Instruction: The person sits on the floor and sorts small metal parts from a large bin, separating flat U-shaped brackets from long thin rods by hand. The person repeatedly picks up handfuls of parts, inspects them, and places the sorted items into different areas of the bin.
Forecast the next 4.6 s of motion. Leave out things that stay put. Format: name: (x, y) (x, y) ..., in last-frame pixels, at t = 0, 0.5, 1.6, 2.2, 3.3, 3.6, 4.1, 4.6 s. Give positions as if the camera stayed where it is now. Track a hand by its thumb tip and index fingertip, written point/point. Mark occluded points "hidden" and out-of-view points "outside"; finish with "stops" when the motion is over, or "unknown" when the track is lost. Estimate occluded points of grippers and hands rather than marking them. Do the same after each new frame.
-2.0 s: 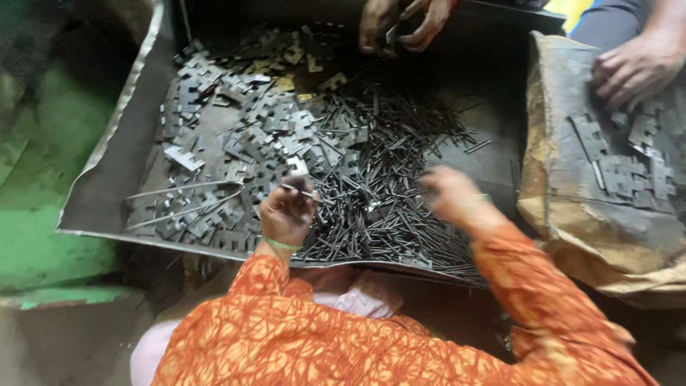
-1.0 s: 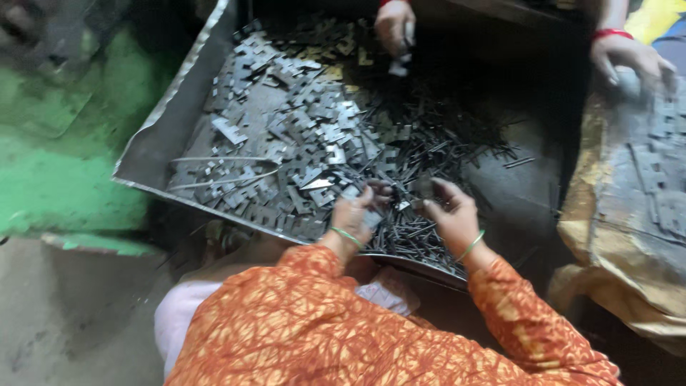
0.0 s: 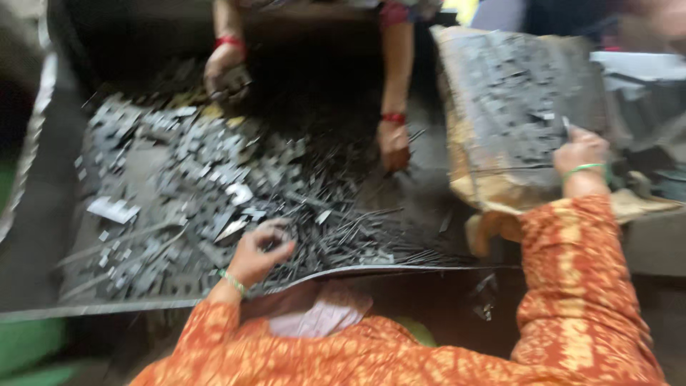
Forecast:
notched hinge plate with pin: hidden hidden (287, 236) hidden (192, 272) (185, 279) (198, 257) (87, 383)
dark notched hinge plate: hidden hidden (334, 184) (333, 207) (431, 241) (440, 254) hidden hidden
left hand: (293, 250)/(287, 243) (295, 242)/(292, 242) (282, 215)/(287, 208) (313, 222)/(306, 212) (204, 271)/(200, 255) (188, 278)/(190, 252) (203, 252)/(195, 244) (38, 375)/(60, 357)
right hand: (569, 129)/(571, 117) (331, 214)/(325, 194) (342, 186)/(333, 174) (339, 214)/(329, 192) (426, 239)/(419, 226) (436, 254)/(429, 241) (432, 235)/(431, 222) (426, 220)/(426, 208)

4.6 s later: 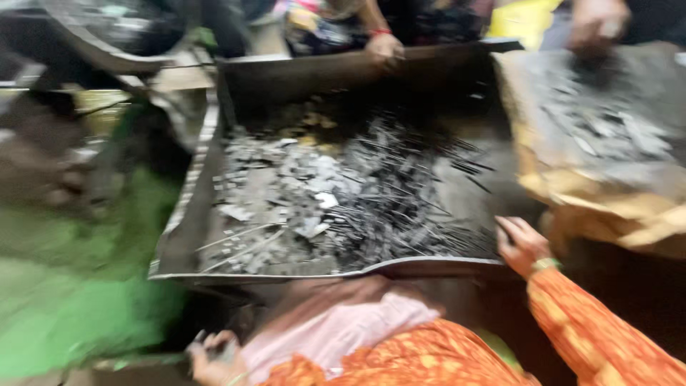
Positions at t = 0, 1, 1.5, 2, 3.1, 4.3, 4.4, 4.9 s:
long U-shaped metal tongs: (244, 244) (244, 244) (244, 244) (244, 244) (223, 239) (359, 166) (349, 167) (333, 180)
notched hinge plate with pin: (212, 347) (228, 350) (226, 349) (227, 350) (233, 324) stops
left hand: (184, 333)/(197, 322) (214, 322)/(218, 319) (210, 323)/(216, 316) (208, 324)/(215, 317) (216, 298)/(232, 300) (237, 301)/(238, 296) stops
right hand: (501, 229)/(500, 216) (398, 358)/(376, 315) (419, 338)/(391, 307) (425, 310)/(408, 284) (254, 240)/(242, 224) (356, 188)/(378, 177) (342, 190)/(363, 185) (341, 205)/(351, 180)

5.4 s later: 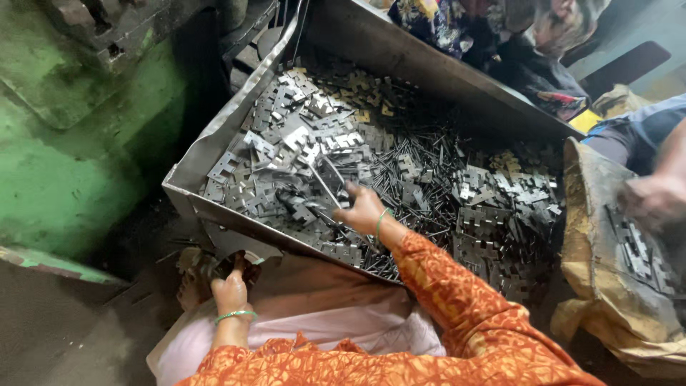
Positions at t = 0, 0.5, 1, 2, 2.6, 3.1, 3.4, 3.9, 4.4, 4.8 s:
long U-shaped metal tongs: (330, 182) (385, 189) (431, 221) (429, 234) (381, 223) (455, 244) (478, 223) (491, 209) (247, 165) (322, 183)
notched hinge plate with pin: (225, 270) (230, 269) (220, 272) (220, 275) (219, 283) (220, 288) (231, 276) (224, 278) (230, 257) (233, 256)
left hand: (239, 250)/(241, 247) (241, 253)/(242, 248) (235, 259)/(233, 253) (237, 257)/(236, 255) (237, 264)/(233, 258) (238, 264)/(229, 254) (248, 258)/(241, 250) (241, 252)/(237, 252) (240, 241)/(244, 246) (241, 246)/(242, 244)
right hand: (335, 208)/(349, 179) (401, 214)/(406, 174) (459, 251)/(452, 207) (463, 262)/(448, 217) (417, 253)/(389, 211) (487, 278)/(470, 223) (481, 251)/(489, 228) (481, 239)/(501, 201) (281, 186)/(269, 138) (367, 204)/(345, 166)

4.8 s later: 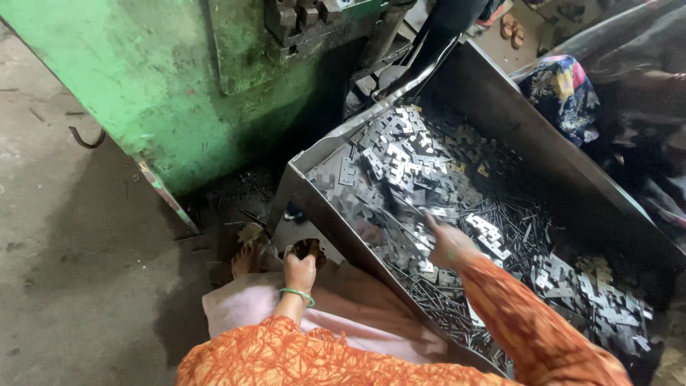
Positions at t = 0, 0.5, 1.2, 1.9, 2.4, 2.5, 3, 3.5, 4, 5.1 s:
long U-shaped metal tongs: (407, 217) (407, 228) (406, 247) (438, 269) (443, 266) (437, 265) (411, 239) (384, 212) stops
notched hinge plate with pin: (302, 251) (301, 255) hidden hidden (289, 257) (287, 269) (276, 279) (389, 284) (439, 299) (435, 311)
dark notched hinge plate: hidden hidden hidden hidden hidden hidden hidden hidden (512, 380) (536, 325)
left hand: (313, 245)/(313, 243) (315, 249)/(312, 249) (323, 220)/(322, 227) (310, 231)/(309, 230) (310, 237)/(309, 229) (308, 246)/(307, 236) (290, 259)/(292, 250) (409, 286)/(404, 280) (449, 314)/(438, 301) (443, 288)/(451, 286)
right hand: (439, 254)/(429, 209) (453, 271)/(461, 235) (436, 293)/(435, 248) (446, 310)/(470, 277) (441, 296)/(469, 277) (440, 278)/(460, 268) (471, 311)/(491, 291) (517, 366)/(520, 358) (503, 368)/(504, 363) (518, 317)/(520, 301)

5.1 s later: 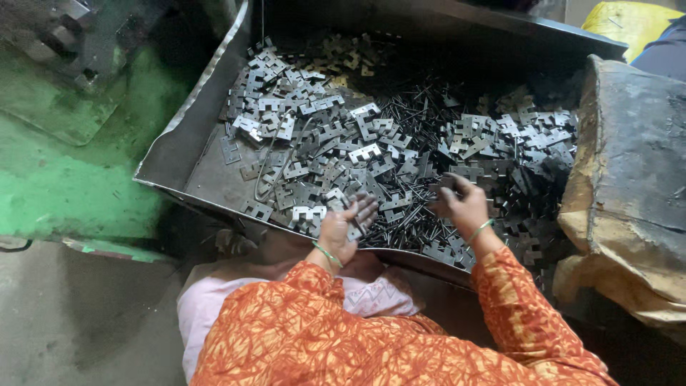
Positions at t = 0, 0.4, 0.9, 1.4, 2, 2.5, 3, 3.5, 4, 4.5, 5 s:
notched hinge plate with pin: (356, 223) (387, 222) hidden hidden hidden hidden hidden hidden hidden hidden hidden
dark notched hinge plate: (447, 188) (396, 213) outside outside outside hidden hidden hidden hidden hidden hidden
notched metal hinge plate: hidden hidden hidden hidden (482, 212) (435, 207) (380, 226) (450, 204) (669, 198) outside outside
left hand: (354, 199)/(362, 194) (380, 201)/(392, 203) (365, 220)/(365, 212) (376, 195)/(378, 197) (395, 229)/(393, 223) (382, 199)/(387, 192) (361, 197)/(392, 212) (404, 226)/(402, 197) (361, 214)/(355, 194) (357, 222)/(347, 207) (358, 234)/(352, 207)
right hand: (436, 188)/(434, 173) (398, 228)/(392, 199) outside (479, 211)/(485, 196) (482, 217)/(484, 186) (431, 216)/(430, 199) (377, 252)/(372, 227) (455, 211)/(455, 186) (642, 197)/(652, 179) (471, 240)/(475, 224) (461, 237)/(465, 223)

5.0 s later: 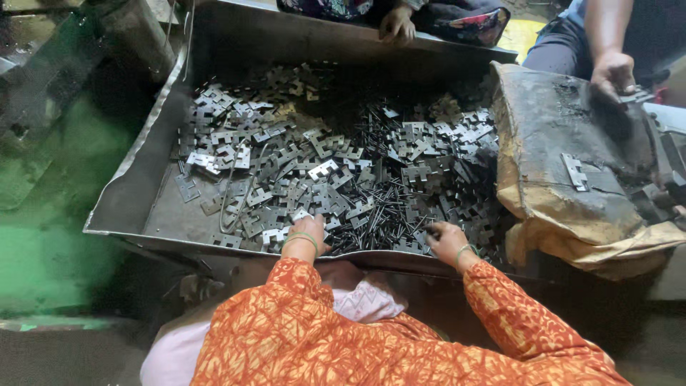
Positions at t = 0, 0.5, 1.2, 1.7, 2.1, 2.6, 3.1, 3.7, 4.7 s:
notched metal hinge plate: hidden hidden (389, 172) (414, 196) (359, 229) (588, 145) (579, 165) stops
left hand: (328, 247)/(318, 223) (324, 246)/(329, 225) (323, 222)/(323, 218) (298, 217)/(295, 203) (354, 208)/(371, 222) (309, 242)/(296, 222) (327, 204)/(333, 206) (345, 235)/(341, 235) (335, 200)/(340, 195)
right hand: (421, 231)/(422, 218) (412, 188)/(404, 155) (395, 192)/(385, 174) (412, 212)/(408, 196) (363, 241)/(359, 223) (580, 156)/(584, 134) (431, 266)/(421, 228) (437, 253)/(422, 242) (409, 199)/(406, 187)

